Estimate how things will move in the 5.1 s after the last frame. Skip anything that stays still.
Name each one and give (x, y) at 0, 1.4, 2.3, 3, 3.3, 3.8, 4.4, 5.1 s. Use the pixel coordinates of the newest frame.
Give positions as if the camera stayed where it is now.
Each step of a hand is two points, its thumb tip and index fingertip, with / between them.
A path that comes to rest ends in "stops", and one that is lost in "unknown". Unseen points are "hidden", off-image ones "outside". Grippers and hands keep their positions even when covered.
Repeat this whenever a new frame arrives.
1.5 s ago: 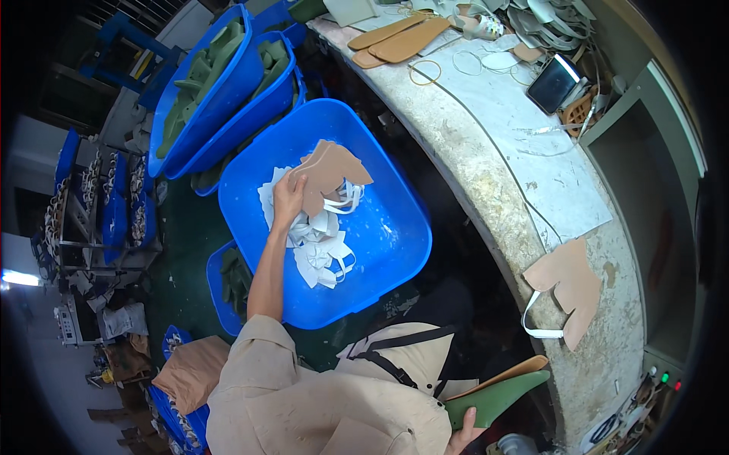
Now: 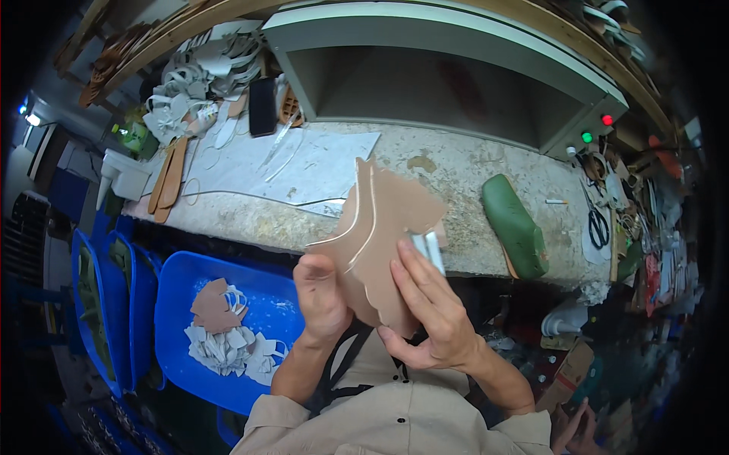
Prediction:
green shoe last: (514, 225) (514, 225) (515, 236) (431, 349) (430, 352) (429, 346) (429, 355) (431, 360)
tan insole: (508, 262) (508, 262) (512, 198) (433, 310) (425, 312) (423, 314) hidden hidden
white bow sandal upper with tan lining: (393, 213) (393, 213) (393, 213) (393, 213) (393, 213) (393, 213) (393, 213) (456, 310)
white bow sandal upper with tan lining: (379, 239) (379, 107) (373, 79) stops
left hand: (307, 259)/(342, 246) (357, 76)/(362, 70) (474, 189)/(458, 150) (429, 338)/(433, 319) (435, 336)/(437, 316) (436, 331)/(439, 312) (441, 331)/(445, 314) (437, 332)/(444, 314)
right hand: (388, 326)/(394, 261) (536, 245)/(548, 220) (508, 282)/(529, 246) (413, 376)/(444, 347) (410, 376)/(441, 349) (405, 377)/(439, 350) (322, 213)/(345, 189) (489, 316)/(504, 298)

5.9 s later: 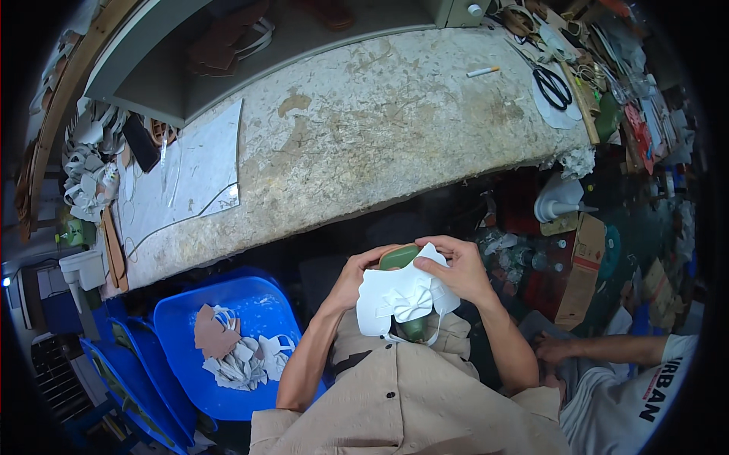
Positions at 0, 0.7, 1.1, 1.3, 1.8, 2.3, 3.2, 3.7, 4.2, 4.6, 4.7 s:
green shoe last: (407, 290) (408, 292) (408, 295) (408, 295) (409, 296) (409, 295) (413, 297) (416, 297) (423, 298) stops
tan insole: (393, 250) (394, 248) (395, 250) (395, 251) (396, 251) (398, 253) (405, 257) (413, 253) (427, 252) stops
white bow sandal upper with tan lining: (406, 291) (410, 287) (410, 288) (409, 288) (409, 289) (409, 291) (410, 294) (413, 292) (417, 290) stops
left hand: (400, 272)/(404, 246) (403, 275)/(403, 252) (402, 275)/(402, 254) (403, 276)/(402, 254) (403, 277)/(402, 254) (404, 278)/(404, 256) (410, 280)/(412, 259) (415, 274)/(411, 254) (404, 258)/(409, 259) (408, 260)/(413, 263) (412, 258)/(416, 261)
right hand: (418, 261)/(418, 243) (418, 259)/(419, 245) (425, 246)/(420, 244) (424, 245)/(419, 245) (421, 245)/(417, 245) (419, 250)/(416, 249) (424, 272)/(421, 252) (426, 270)/(418, 246) (435, 271)/(427, 251) stops

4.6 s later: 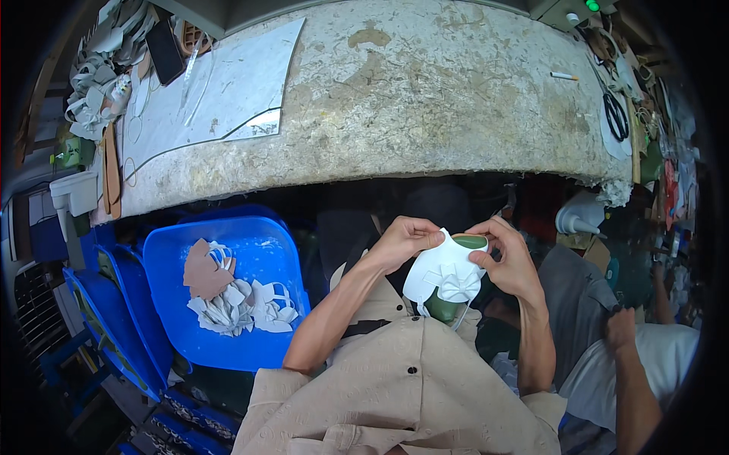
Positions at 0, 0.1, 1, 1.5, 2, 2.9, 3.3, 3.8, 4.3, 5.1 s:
green shoe last: (452, 281) (453, 281) (457, 291) (462, 296) (465, 295) (474, 294) (473, 294) (473, 295) (446, 282) (401, 301)
white bow sandal upper with tan lining: (447, 271) (448, 271) (465, 272) (472, 276) (473, 281) (479, 286) (475, 285) (477, 288) (449, 275) (387, 283)
left hand: (442, 236)/(444, 240) (446, 234)/(448, 238) (434, 277)/(435, 273) (442, 281)/(444, 279) (439, 286)/(441, 282) (477, 290)/(479, 271) (464, 282)/(473, 252) (488, 289)/(481, 267) (465, 273)/(452, 250) (360, 279)/(360, 256)
right hand: (471, 257)/(469, 235) (472, 257)/(469, 235) (496, 265)/(488, 240) (503, 271)/(497, 247) (501, 276)/(496, 251) (504, 283)/(497, 258) (500, 279)/(495, 255) (501, 281)/(491, 257) (475, 269)/(482, 233) (425, 312)/(433, 288)

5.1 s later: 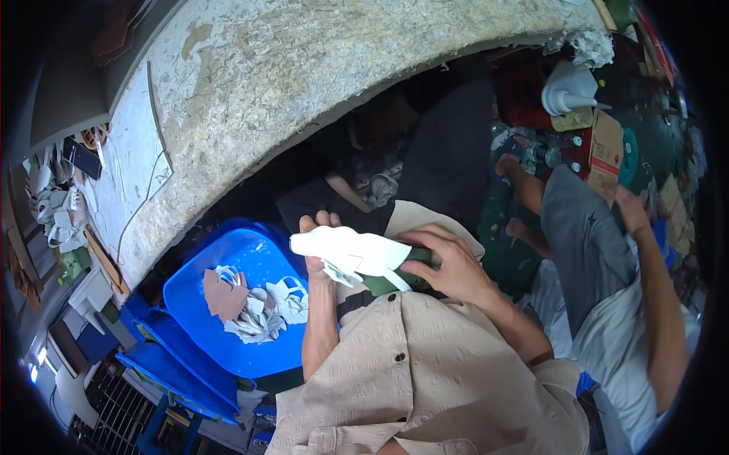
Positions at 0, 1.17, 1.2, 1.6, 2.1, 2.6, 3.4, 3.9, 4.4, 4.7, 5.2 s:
green shoe last: (374, 266) (381, 268) (381, 268) (380, 273) (380, 272) (381, 266) (380, 262) (383, 263) (398, 258) (394, 243) (394, 225)
tan insole: hidden hidden hidden (344, 243) (345, 249) (353, 239) (364, 238) (358, 237) (376, 234) (374, 207) (364, 170)
white bow sandal upper with tan lining: (351, 254) (366, 259) (367, 258) (377, 269) (379, 277) (387, 266) (390, 264) (391, 265) (408, 260) (399, 241) (399, 222)
left hand: (318, 261)/(316, 235) (342, 274)/(341, 233) (343, 275)/(342, 233) (358, 288)/(357, 247) (358, 301)/(361, 255) (369, 287)/(372, 242) (382, 289)/(384, 243) (379, 287)/(380, 241) (395, 271)/(410, 234) (399, 245)/(399, 199) (288, 119)/(361, 142)
right hand: (406, 269)/(406, 240) (421, 254)/(418, 251) (421, 254)/(418, 250) (424, 264)/(422, 260) (421, 267)/(415, 255) (418, 273)/(411, 251) (404, 270)/(398, 239) (408, 273)/(412, 246) (402, 305)/(425, 232) (409, 295)/(423, 221) (448, 285)/(426, 217)

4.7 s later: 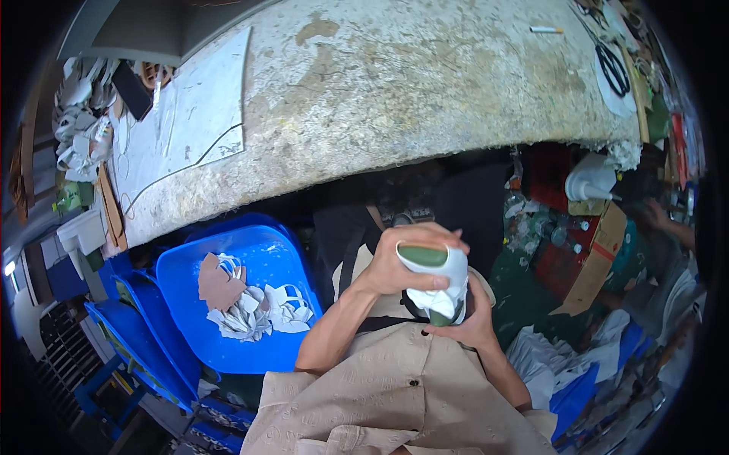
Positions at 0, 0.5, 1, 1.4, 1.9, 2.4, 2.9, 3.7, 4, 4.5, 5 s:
green shoe last: (435, 281) (455, 263) (483, 275) (471, 277) (475, 276) (411, 256) (415, 250) (476, 84) stops
tan insole: (423, 246) (435, 213) (470, 275) (456, 280) (463, 278) (331, 203) (293, 185) (332, 100) hidden hidden hidden
white bow sandal upper with tan lining: (436, 280) (451, 265) (495, 280) (478, 295) (486, 291) (382, 235) (336, 217) (264, 64) hidden hidden hidden
left hand: (444, 284)/(455, 246) (405, 151)/(451, 193) (429, 244)/(478, 203) (456, 276)/(470, 216) (468, 264)/(469, 210) (314, 226)/(358, 180) (254, 227)/(307, 152) (152, 115)/(237, 3) (338, 110)/(293, 68) (344, 117)/(317, 86) (344, 117)/(320, 89)
right hand: (425, 329)/(453, 268) (469, 326)/(458, 265) (529, 302)/(442, 296) (524, 305)/(438, 298) (518, 289)/(440, 306) (487, 308)/(469, 253) (450, 299)/(462, 255) (420, 159)/(410, 141) unknown

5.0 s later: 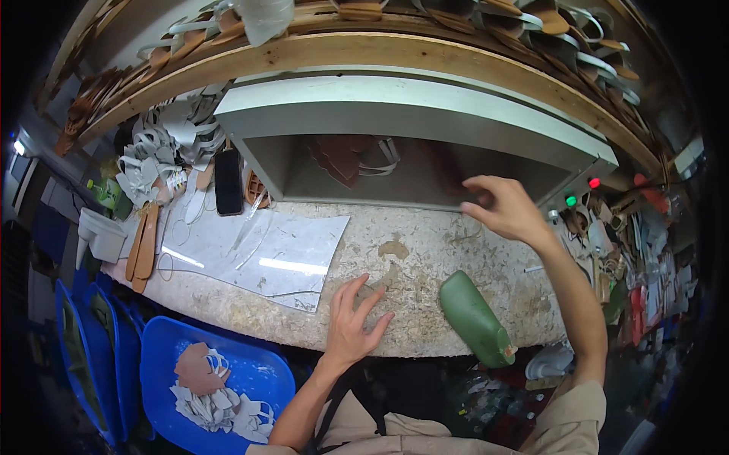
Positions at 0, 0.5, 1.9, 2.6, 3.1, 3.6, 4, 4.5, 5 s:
green shoe last: (475, 318) (475, 318) (477, 363) (459, 393) (404, 415) (405, 417) (407, 420) stops
white bow sandal upper with tan lining: hidden hidden (334, 170) (416, 294) (416, 294) (416, 294) (416, 294) (403, 310) (410, 416)
tan insole: (448, 168) (445, 161) (461, 341) (450, 368) (396, 387) (403, 389) (408, 392) (410, 386) (413, 384)
left hand: (389, 315)/(382, 292) (384, 314)/(379, 295) (338, 170)/(328, 178) (362, 302)/(357, 292) (397, 403)/(397, 382) (403, 405)/(401, 389) (412, 404)/(410, 392) (414, 399)/(410, 387) (409, 400)/(410, 386)
right hand: (466, 205)/(468, 182) (441, 170)/(457, 158) (475, 394)/(471, 363) (447, 425)/(454, 390) (397, 438)/(416, 406) (395, 437)/(418, 407) (414, 431)/(441, 393) (375, 278)/(394, 272) (435, 401)/(439, 385)

